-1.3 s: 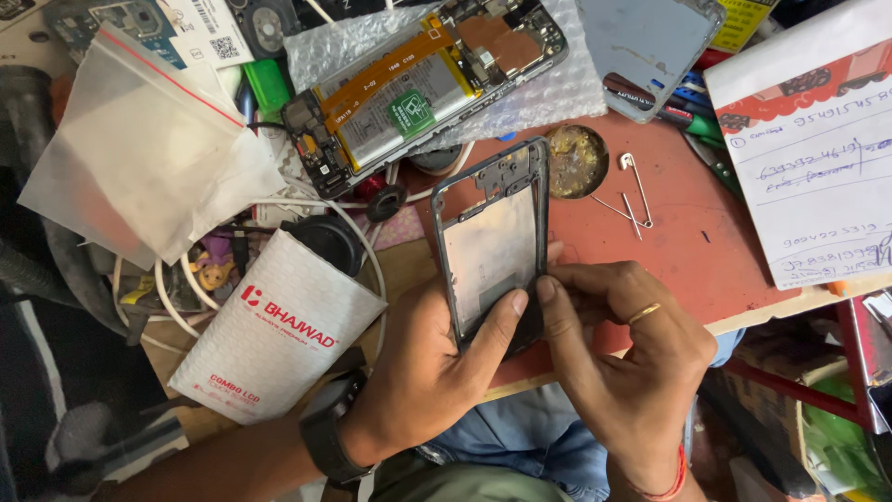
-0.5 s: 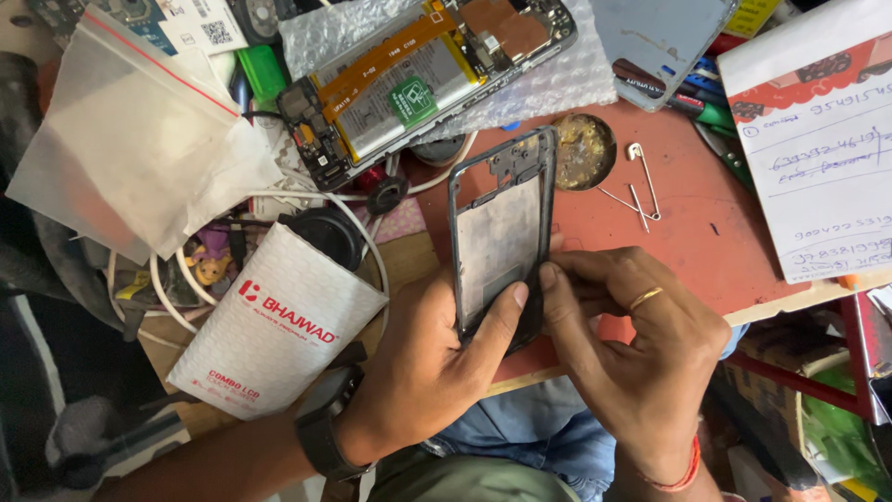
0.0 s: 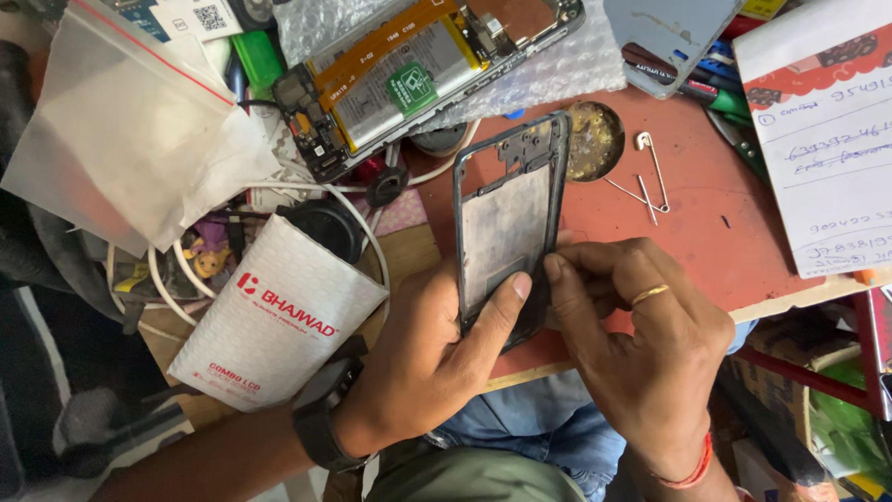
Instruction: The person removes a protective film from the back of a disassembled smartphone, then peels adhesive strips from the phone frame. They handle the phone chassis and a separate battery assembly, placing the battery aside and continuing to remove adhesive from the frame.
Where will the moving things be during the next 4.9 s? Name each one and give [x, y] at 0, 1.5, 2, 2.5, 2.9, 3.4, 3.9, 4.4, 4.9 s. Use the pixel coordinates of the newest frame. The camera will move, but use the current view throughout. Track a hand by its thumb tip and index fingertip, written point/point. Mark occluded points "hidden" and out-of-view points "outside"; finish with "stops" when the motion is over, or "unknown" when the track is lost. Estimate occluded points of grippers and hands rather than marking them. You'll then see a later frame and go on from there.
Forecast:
black phone mid-frame: [507, 231] [542, 237] [546, 238] [545, 237] [527, 219] [525, 207] [514, 215] stops
small clear bag of screws: hidden [569, 314] [569, 314] [569, 314] [569, 314] [566, 307] [655, 246] [665, 231] [688, 234]
left hand: [525, 287]/[541, 258] [525, 313]/[511, 229] [523, 308]/[516, 244] [525, 305]/[520, 248] [512, 295]/[508, 241] [508, 284]/[508, 234] [505, 287]/[502, 235] [508, 289]/[505, 239] [511, 292]/[511, 247]
right hand: [558, 265]/[575, 259] [604, 302]/[565, 275] [597, 293]/[558, 270] [598, 288]/[559, 264] [601, 296]/[579, 265] [596, 331]/[602, 299] [705, 257]/[721, 245] [713, 248]/[745, 235] [731, 251]/[800, 228]

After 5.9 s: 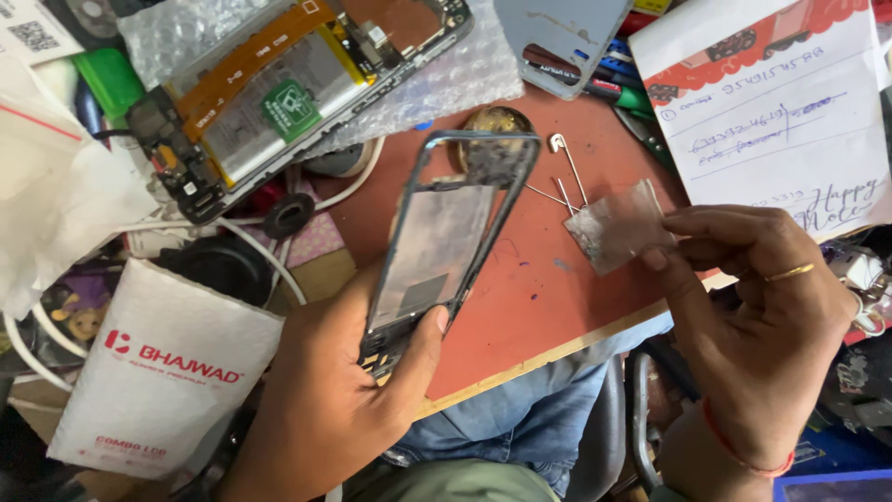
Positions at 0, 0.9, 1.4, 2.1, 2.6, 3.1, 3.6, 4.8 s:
black phone mid-frame: [443, 248] [487, 244] [487, 243] [489, 235] [490, 236] [486, 241] [468, 266] [462, 356]
small clear bag of screws: [619, 227] [633, 204] stops
white Bhaiwad padded pouch: [164, 371] [164, 371] [164, 371] [164, 371] [164, 371] [164, 371] [164, 371] [145, 439]
left hand: [440, 318]/[432, 276] [446, 316]/[444, 288] [444, 316]/[443, 295] [444, 313]/[439, 303] [441, 311]/[443, 292] [441, 317]/[440, 293] [442, 352]/[399, 254] outside
right hand: [655, 257]/[688, 223] [525, 308]/[490, 280] [506, 307]/[479, 285] [519, 308]/[486, 271] [506, 316]/[475, 278] [576, 256]/[560, 239] [650, 268]/[684, 269] [568, 418]/[574, 413]

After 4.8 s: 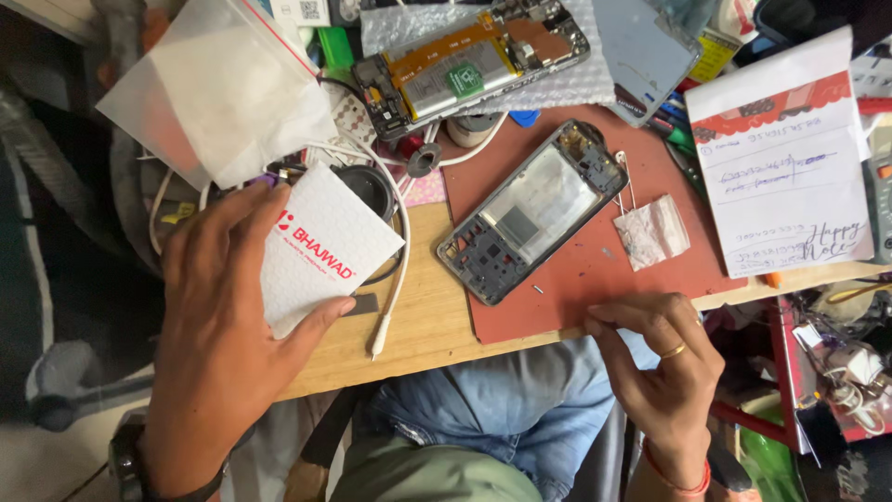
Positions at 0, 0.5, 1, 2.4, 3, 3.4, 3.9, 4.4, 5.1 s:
white Bhaiwad padded pouch: [309, 251] [320, 259] [402, 335] [225, 213] stops
bubble wrap sleeve: [530, 81] [530, 81] [530, 81] [550, 84] [621, 99] [703, 279] [674, 221] [645, 185] [482, 160]
phone chassis with battery: [471, 64] [471, 64] [471, 64] [477, 63] [452, 11] [448, 1] [446, 12] [419, 25] [419, 25]
left hand: [343, 304]/[277, 186] [351, 302]/[306, 196] [424, 359]/[410, 292] [476, 133]/outside [437, 104]/outside [442, 74]/outside [460, 92]/outside [592, 177]/[608, 92] [620, 343]/[648, 92]
right hand: [595, 322]/[605, 305] [594, 319]/[608, 309] [606, 326]/[621, 313] [613, 101]/[652, 35] [762, 175]/[824, 131] [836, 355]/[886, 329] [779, 302]/[837, 306] [747, 260]/[802, 258] [595, 260]/[587, 261]

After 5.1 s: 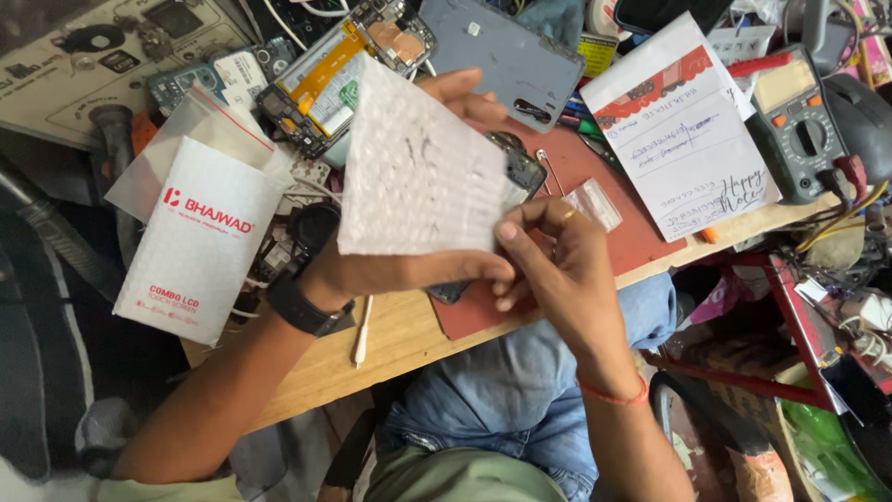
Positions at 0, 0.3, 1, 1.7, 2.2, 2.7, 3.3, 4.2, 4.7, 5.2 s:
black phone mid-frame: [519, 170] [519, 170] [519, 170] [519, 170] [441, 171] [445, 142] [459, 149] stops
bubble wrap sleeve: [425, 170] [415, 157] [449, 160] [269, 156] [255, 188] stops
left hand: [505, 280]/[461, 89] [492, 271]/[457, 104] [512, 271]/[493, 130] [326, 200]/[194, 78] [454, 269]/[407, 156] [448, 237]/[427, 145] [432, 207]/[423, 140] [424, 197]/[424, 142] stops
right hand: [507, 228]/[506, 231] [534, 215]/[535, 212] [511, 199]/[518, 166] [504, 286]/[500, 267] [545, 243]/[541, 234] [532, 210]/[527, 201] [496, 206]/[483, 186] [479, 208]/[470, 183] [483, 211]/[475, 190] [478, 219]/[469, 201]

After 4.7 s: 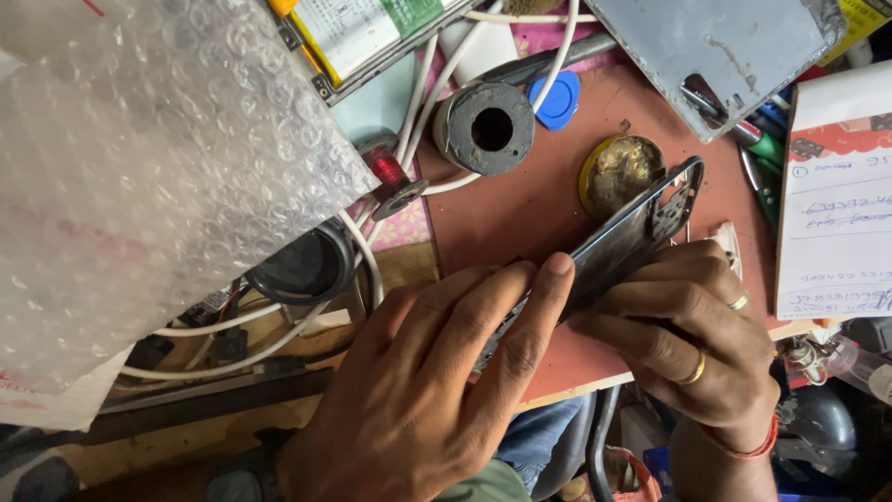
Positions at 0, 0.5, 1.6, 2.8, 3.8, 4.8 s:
black phone mid-frame: [604, 252] [606, 259] [610, 263] [602, 278] [600, 281] [636, 320]
left hand: [523, 346]/[551, 259] [524, 356]/[554, 267] [528, 363]/[561, 271] [513, 363]/[553, 277] [523, 383]/[549, 275] [532, 392]/[577, 294]
right hand: [596, 355]/[588, 312] [584, 364]/[576, 332] [590, 375]/[574, 341] [578, 343]/[580, 323] [586, 356]/[582, 334] [743, 268]/[851, 221]

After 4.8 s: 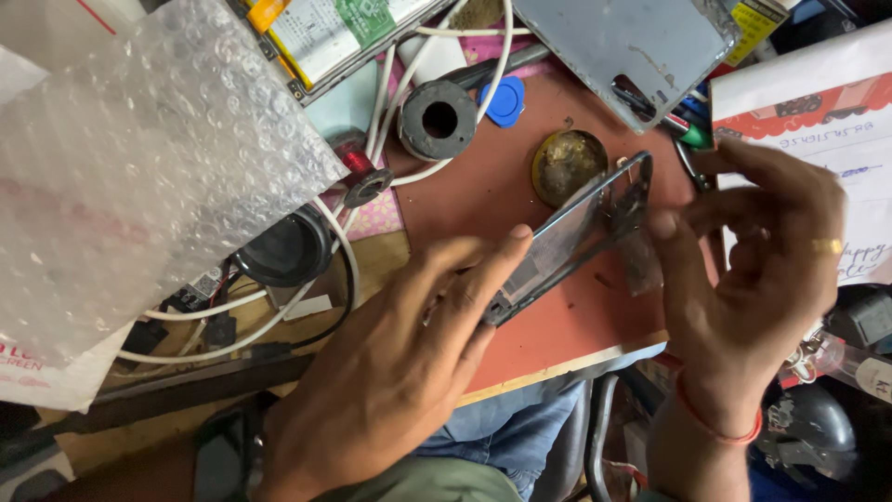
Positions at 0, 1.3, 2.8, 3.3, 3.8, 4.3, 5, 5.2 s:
black phone mid-frame: [560, 248] [560, 294] [516, 334] [516, 339] [518, 353] [520, 359] [516, 364] [512, 365]
left hand: [489, 337]/[512, 232] [488, 361]/[519, 325] [488, 400]/[523, 363] [492, 400]/[524, 372] [490, 407]/[527, 386] [485, 409]/[518, 386] [491, 416]/[522, 394] [493, 412]/[519, 389]
right hand: [661, 213]/[735, 160] [552, 344]/[554, 329] [553, 267]/[548, 277] [548, 289]/[544, 280] [565, 303]/[555, 302] [536, 319]/[560, 301] [552, 315]/[561, 312] [541, 322]/[558, 321]

